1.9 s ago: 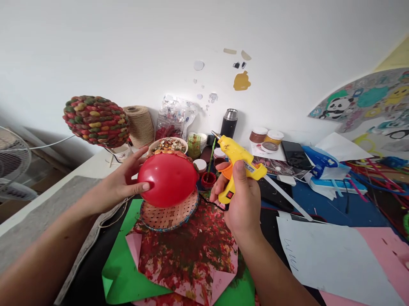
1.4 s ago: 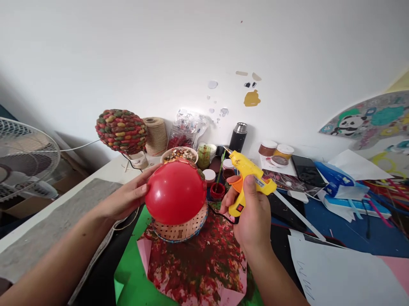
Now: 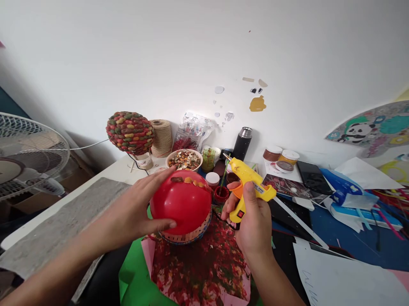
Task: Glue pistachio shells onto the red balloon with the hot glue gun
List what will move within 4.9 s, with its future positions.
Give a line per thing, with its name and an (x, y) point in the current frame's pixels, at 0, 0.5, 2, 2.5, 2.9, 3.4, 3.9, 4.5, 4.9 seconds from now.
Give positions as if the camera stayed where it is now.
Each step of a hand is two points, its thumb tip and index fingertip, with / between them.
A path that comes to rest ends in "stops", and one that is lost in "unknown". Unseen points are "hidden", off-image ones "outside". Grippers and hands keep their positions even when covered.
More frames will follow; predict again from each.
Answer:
yellow hot glue gun: (248, 178) (248, 178) (234, 186) (241, 183) (239, 183) (235, 184) stops
left hand: (173, 217)/(173, 168) (177, 221)/(180, 173) (161, 162)/(163, 159) (169, 158)/(172, 160) (175, 163)/(175, 158) (171, 161)/(170, 161) (174, 160)/(174, 160) (192, 166)/(195, 166) (184, 158)/(187, 159)
right hand: (248, 180)/(231, 188) (246, 180)/(228, 191) (229, 186)/(216, 197) (236, 185)/(222, 192) (232, 185)/(219, 192) (230, 185)/(217, 196) (227, 189)/(214, 195) (230, 186)/(216, 194) (230, 186)/(216, 197)

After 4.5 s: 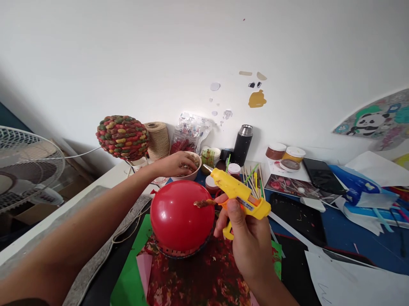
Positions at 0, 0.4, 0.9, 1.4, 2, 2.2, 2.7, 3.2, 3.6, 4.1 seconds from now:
yellow hot glue gun: (236, 190) (234, 191) (236, 190) (233, 191) stops
left hand: (190, 169)/(194, 169) (181, 161)/(185, 162) (184, 164)/(185, 167) (183, 171)/(189, 171) (181, 161)/(185, 162) (183, 167)/(191, 167) (187, 160)/(187, 159) (185, 170)/(184, 167) (182, 168)/(180, 167) (179, 163)/(178, 164)
right hand: (229, 195)/(214, 203) (229, 195)/(214, 206) (230, 193)/(215, 207) (226, 196)/(217, 222) (223, 198)/(210, 211) (221, 199)/(209, 216) (226, 197)/(217, 226) stops

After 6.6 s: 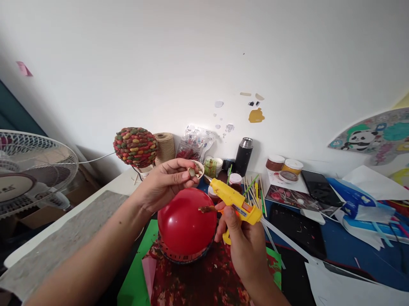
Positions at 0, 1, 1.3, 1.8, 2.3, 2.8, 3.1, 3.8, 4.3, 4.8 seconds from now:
yellow hot glue gun: (233, 200) (228, 205) stops
painted pistachio shell: (192, 173) (192, 177) (192, 179) (194, 181) stops
left hand: (190, 175)/(190, 165) (195, 180)/(188, 174) (196, 183)/(189, 177) (198, 186)/(190, 180) (199, 187)/(192, 181) (200, 188)/(193, 182) (200, 188)/(193, 182) stops
right hand: (228, 202)/(216, 210) (220, 212)/(209, 217) (218, 211)/(211, 228) (218, 214)/(208, 221) (218, 213)/(210, 220) (217, 215)/(212, 228) (217, 215)/(214, 236) (220, 211)/(210, 226) (221, 211)/(213, 230) (219, 212)/(218, 239)

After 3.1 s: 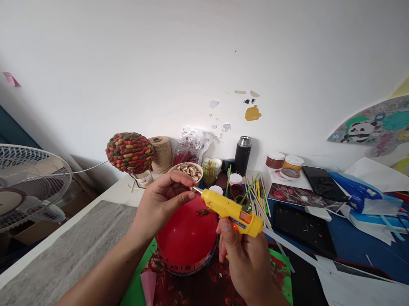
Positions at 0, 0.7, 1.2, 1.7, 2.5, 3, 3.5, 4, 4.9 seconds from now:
left hand: (198, 192)/(190, 187) (196, 192)/(190, 187) (196, 192)/(189, 186) (196, 191)/(188, 186) (194, 190)/(185, 186) (193, 191)/(184, 186) (193, 190)/(184, 185) (192, 190)/(184, 185) (191, 187)/(182, 181)
right hand: (219, 221)/(216, 243) (221, 217)/(212, 233) (222, 217)/(215, 237) (221, 218)/(221, 246) (221, 217)/(221, 244) (219, 215)/(213, 232) (219, 218)/(211, 228) (220, 218)/(210, 224) (221, 217)/(211, 218)

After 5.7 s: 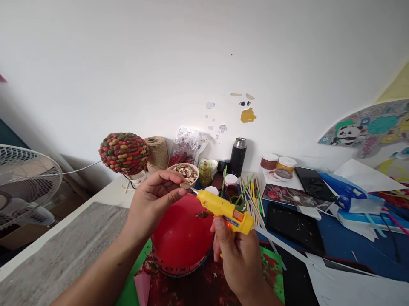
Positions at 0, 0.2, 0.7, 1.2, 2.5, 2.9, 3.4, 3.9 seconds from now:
yellow hot glue gun: (224, 209) (223, 210) (223, 210) (223, 209) (225, 207) (234, 202) (239, 198) (238, 198)
painted pistachio shell: (185, 185) (185, 186) (185, 186) (185, 186) (187, 186) (166, 174) (164, 193) hidden
left hand: (186, 189)/(179, 184) (187, 189)/(179, 184) (187, 188)/(179, 184) (187, 188)/(178, 183) (188, 189)/(181, 183) (168, 176)/(158, 170) (165, 197)/(160, 191) (182, 210)/(195, 215)
right hand: (216, 218)/(207, 226) (215, 218)/(205, 222) (215, 219)/(205, 222) (216, 218)/(205, 220) (217, 216)/(212, 233) (228, 206)/(220, 231) (236, 202)/(222, 223) (234, 202)/(221, 224)

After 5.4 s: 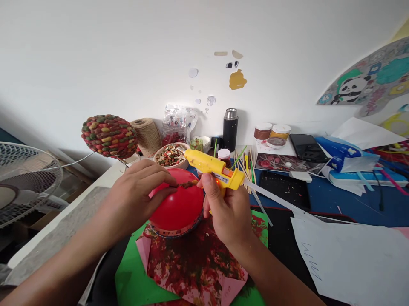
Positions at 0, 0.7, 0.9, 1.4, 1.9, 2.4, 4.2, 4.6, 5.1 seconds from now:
yellow hot glue gun: (212, 167) (211, 167) (211, 167) (211, 168) (211, 167) (216, 166) (220, 164) (217, 166) (213, 169)
left hand: (171, 184)/(175, 189) (172, 184)/(175, 189) (173, 186)/(175, 190) (170, 184)/(176, 189) (173, 184)/(178, 187) (127, 140)/(129, 144) unknown
right hand: (203, 171)/(198, 189) (201, 172)/(197, 188) (201, 173)/(196, 187) (202, 173)/(195, 186) (200, 174)/(194, 184) (207, 170)/(200, 186) (212, 166)/(204, 180) (206, 169)/(202, 183) (202, 172)/(198, 186)

